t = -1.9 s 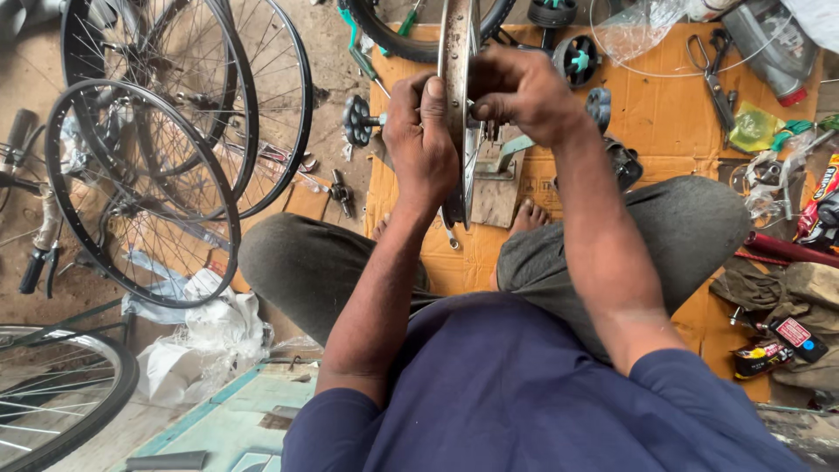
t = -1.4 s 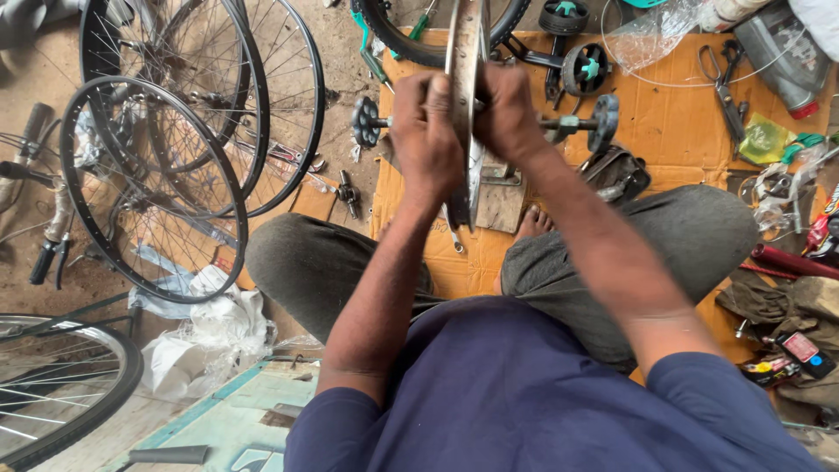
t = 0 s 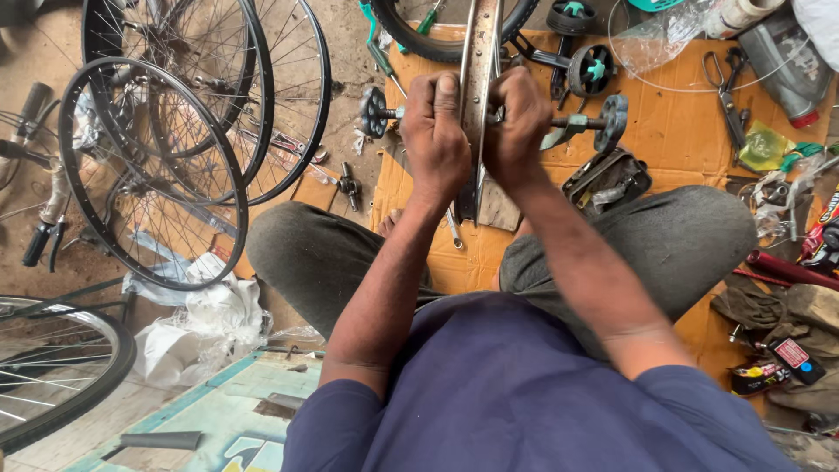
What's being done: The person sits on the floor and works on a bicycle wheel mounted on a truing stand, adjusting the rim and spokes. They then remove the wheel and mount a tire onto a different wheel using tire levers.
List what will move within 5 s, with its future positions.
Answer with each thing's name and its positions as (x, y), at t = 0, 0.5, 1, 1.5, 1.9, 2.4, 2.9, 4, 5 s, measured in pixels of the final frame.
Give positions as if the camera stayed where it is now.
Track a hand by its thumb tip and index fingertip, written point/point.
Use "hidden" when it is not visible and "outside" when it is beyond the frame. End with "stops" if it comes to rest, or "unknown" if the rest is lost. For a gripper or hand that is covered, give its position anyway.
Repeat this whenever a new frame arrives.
left hand: (443, 80)/(457, 86) (478, 91)/(464, 82) (474, 117)/(462, 91) (478, 121)/(459, 85) (471, 99)/(463, 72) (480, 94)/(467, 57) (463, 91)/(464, 86) (446, 45)/(451, 41) (470, 93)/(461, 56)
right hand: (473, 90)/(493, 100) (476, 97)/(493, 70) (495, 92)/(493, 84) (483, 109)/(482, 90) (480, 120)/(477, 108) (490, 122)/(487, 103) (487, 122)/(484, 97) (500, 72)/(500, 67) (490, 103)/(484, 79)

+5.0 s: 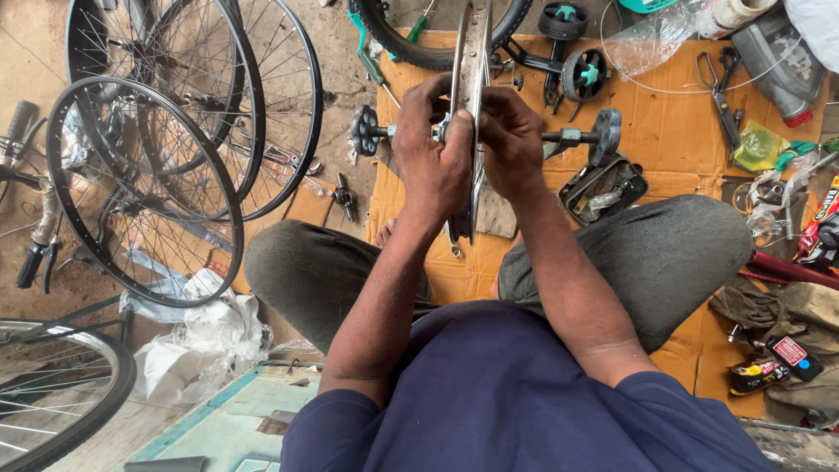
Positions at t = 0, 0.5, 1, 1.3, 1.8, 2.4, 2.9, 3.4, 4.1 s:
round metal spoke wrench: hidden hidden (504, 89) (494, 99) (496, 113) (498, 130) (497, 132) hidden hidden
left hand: (459, 113)/(449, 76) (460, 109)/(446, 79) (461, 151)/(452, 121) (460, 147)/(446, 117) (467, 148)/(452, 114) (473, 150)/(458, 122) (470, 151)/(450, 120) (473, 145)/(459, 113) (474, 153)/(464, 121)
right hand: (480, 121)/(473, 96) (466, 97)/(454, 84) (517, 99)/(507, 91) (506, 103)/(496, 94) (491, 92)/(474, 91) (463, 128)/(481, 106) (460, 112)/(493, 124) (494, 132)/(481, 120) (466, 134)/(486, 142)

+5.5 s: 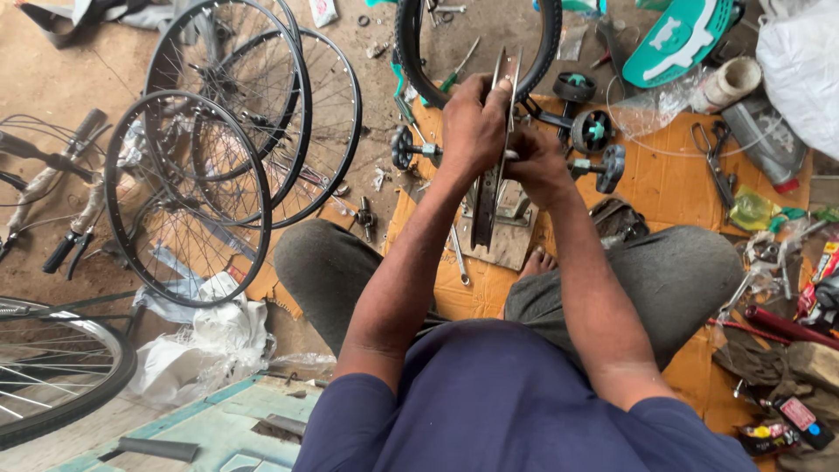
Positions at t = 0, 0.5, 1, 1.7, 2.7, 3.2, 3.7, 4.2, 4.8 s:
round metal spoke wrench: (511, 155) (523, 128) (531, 223) (528, 189) stops
left hand: (504, 80)/(496, 81) (516, 64)/(516, 73) (461, 208)/(474, 215) (462, 219)/(461, 219) (468, 245)/(468, 235) (469, 248)/(470, 232) (472, 252)/(474, 226) stops
right hand: (493, 165)/(499, 147) (523, 135)/(525, 124) (534, 221)/(530, 209) (523, 185)/(527, 190) stops

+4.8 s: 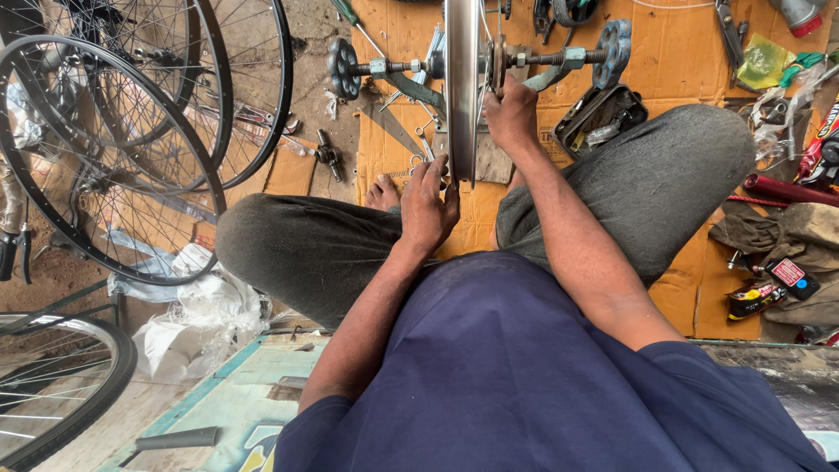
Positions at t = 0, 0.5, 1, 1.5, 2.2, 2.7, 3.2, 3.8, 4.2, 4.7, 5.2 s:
small silver spoked wheel: (463, 71) (463, 71) (463, 71) (463, 71) (465, 73) (464, 75) (464, 75) (447, 75) (457, 64) (453, 36) (452, 37)
round metal spoke wrench: (494, 96) (495, 95) (495, 97) (495, 97) (495, 94) (495, 95) (494, 95) (493, 134) (488, 70) (473, 28) (470, 24)
left hand: (448, 188)/(442, 155) (447, 188)/(442, 154) (448, 188)/(442, 154) (448, 188)/(442, 154) (457, 177)/(455, 173) (457, 156)/(450, 143) (462, 189)/(455, 184) (456, 186)/(446, 174) (454, 113)/(447, 104) (414, 23)/(421, 8) (413, 14)/(419, 0)
right hand: (494, 92)/(492, 95) (493, 92)/(490, 93) (494, 93)/(494, 99) (495, 93)/(494, 99) (493, 94)/(494, 99) (492, 93)/(490, 95) (492, 92)/(492, 95) (492, 138)/(488, 124) (486, 90)/(493, 69) (467, 36)/(465, 7) (466, 35)/(465, 10)

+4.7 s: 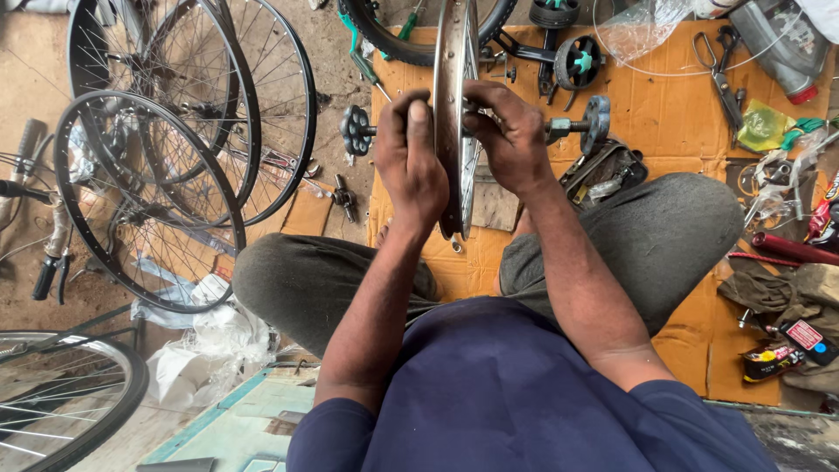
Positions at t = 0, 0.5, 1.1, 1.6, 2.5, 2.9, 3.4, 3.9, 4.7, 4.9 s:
round metal spoke wrench: (472, 108) (469, 105) hidden hidden hidden (464, 92) (521, 68) (511, 75) (519, 72) (519, 74)
left hand: (416, 108)/(424, 95) (416, 100)/(423, 88) (439, 92)/(432, 80) (441, 98)/(429, 84) (441, 107)/(431, 94) (443, 112)/(429, 90) (448, 22)/(453, 15) (427, 171)/(438, 175) (431, 188)/(428, 185) (431, 188)/(429, 186)
right hand: (467, 114)/(464, 91) (465, 114)/(464, 94) (461, 74)/(457, 81) (463, 88)/(456, 81) (460, 74)/(445, 90) (464, 94)/(450, 89) (530, 72)/(531, 63) stops

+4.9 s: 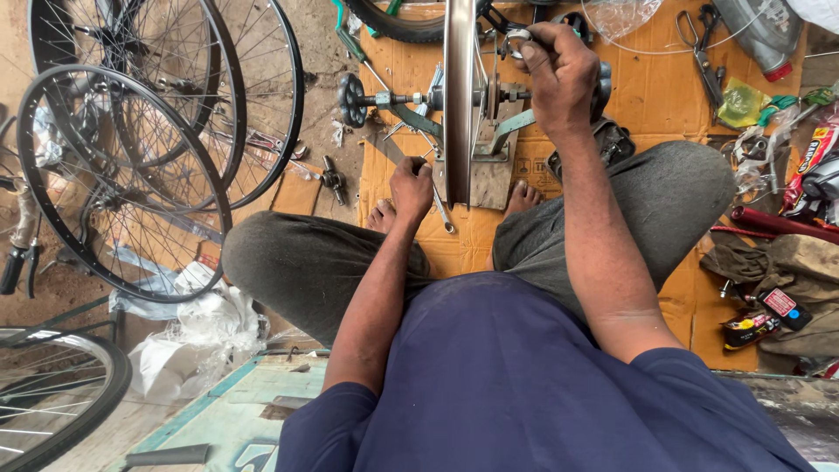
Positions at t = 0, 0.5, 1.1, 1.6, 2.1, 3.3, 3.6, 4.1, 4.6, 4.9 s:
small silver spoked wheel: (460, 89) (460, 89) (460, 89) (451, 92) (464, 91) (459, 108) stops
round metal spoke wrench: (519, 42) (519, 38) (580, 63) (562, 117) (558, 135) (557, 92) (556, 83) (560, 103) (522, 198) (578, 124)
blue-grey truing stand knob: (603, 89) (603, 89) (611, 85) (607, 111) (606, 103) (598, 115) (601, 117) (596, 115) (584, 101) (607, 115)
left hand: (424, 166)/(422, 163) (430, 166)/(426, 164) (466, 136)/(424, 84) (483, 156)/(448, 113) (429, 153)/(432, 109) (448, 129)/(445, 131) (456, 139)/(461, 139) (452, 135)/(453, 125) (449, 124)/(441, 129) (456, 128)/(456, 121)
right hand: (526, 42)/(526, 35) (529, 37)/(528, 31) (574, 40)/(570, 55) (563, 97)/(559, 84) (558, 106)/(564, 92) (541, 139)/(552, 113) (548, 77)/(547, 79) (554, 78)/(563, 66) (526, 174)/(541, 150) (583, 102)/(584, 87)

